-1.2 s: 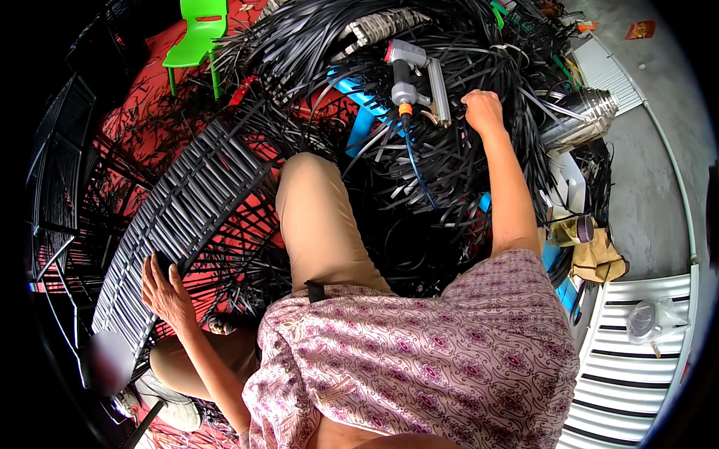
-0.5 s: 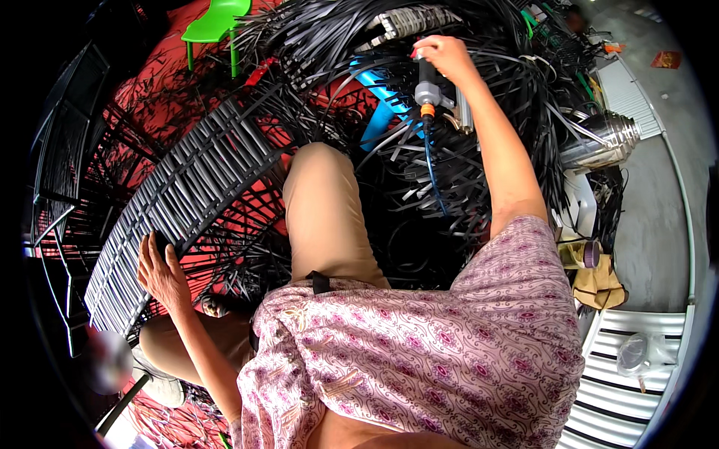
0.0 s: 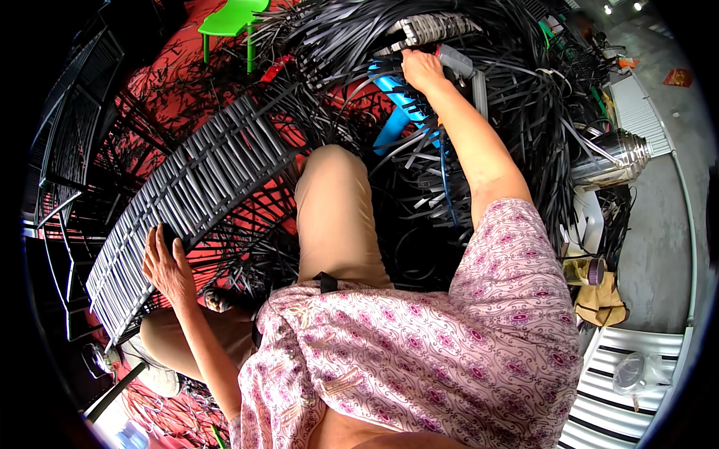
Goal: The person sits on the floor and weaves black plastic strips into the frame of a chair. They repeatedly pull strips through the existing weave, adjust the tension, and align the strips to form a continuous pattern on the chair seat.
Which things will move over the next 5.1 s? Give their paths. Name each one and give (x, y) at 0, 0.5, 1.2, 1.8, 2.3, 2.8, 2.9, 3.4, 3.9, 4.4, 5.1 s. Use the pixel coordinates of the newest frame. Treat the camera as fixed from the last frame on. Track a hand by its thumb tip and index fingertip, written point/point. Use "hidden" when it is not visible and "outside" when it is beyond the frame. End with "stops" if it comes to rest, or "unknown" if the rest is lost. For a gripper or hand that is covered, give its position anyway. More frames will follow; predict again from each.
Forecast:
pair of black plastic strips: hidden hidden hidden hidden hidden hidden hidden hidden (249, 238) (265, 263) (232, 250)
right hand: (405, 60)/(405, 54) (409, 61)/(408, 62) (413, 64)/(409, 58) (409, 69)/(409, 63) (409, 69)/(408, 64) (409, 66)/(407, 61) (411, 61)/(412, 57) (262, 130)/(257, 129) (165, 356)/(139, 326) (362, 246)/(374, 238) (233, 272)/(237, 278)

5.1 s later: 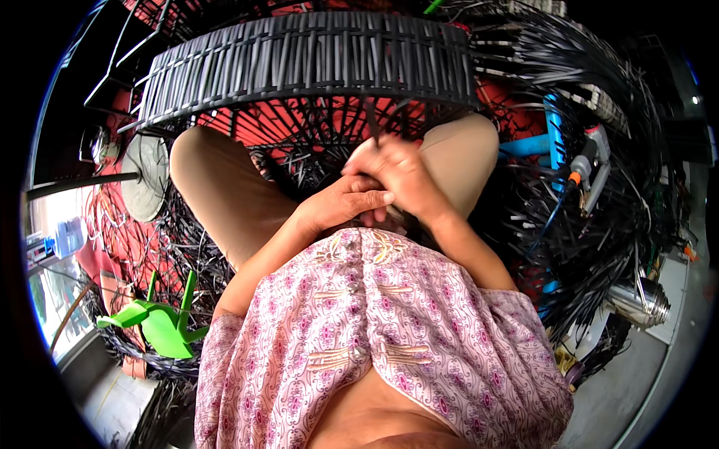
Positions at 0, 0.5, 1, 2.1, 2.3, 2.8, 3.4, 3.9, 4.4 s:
black woven chair frame: (309, 58) (299, 59) (290, 83) stops
pair of black plastic strips: (373, 129) (413, 116) (445, 106) (403, 185) (401, 198) (400, 198) (392, 201) (384, 195) (380, 190)
left hand: (382, 197)/(388, 198) (247, 105)/(266, 111) (202, 116)/(212, 124) (358, 160)/(365, 155) (359, 170)/(363, 160) (353, 183)/(357, 174) (377, 196)/(383, 187) (370, 185)/(374, 161) (370, 183)/(375, 173)
right hand: (370, 146)/(361, 155) (480, 73)/(481, 84) (437, 121)/(437, 144) (413, 181)/(395, 181) (410, 187)/(390, 204) (405, 194)/(392, 211) (410, 184)/(405, 183) (394, 198)/(383, 203) (386, 199)/(387, 197)

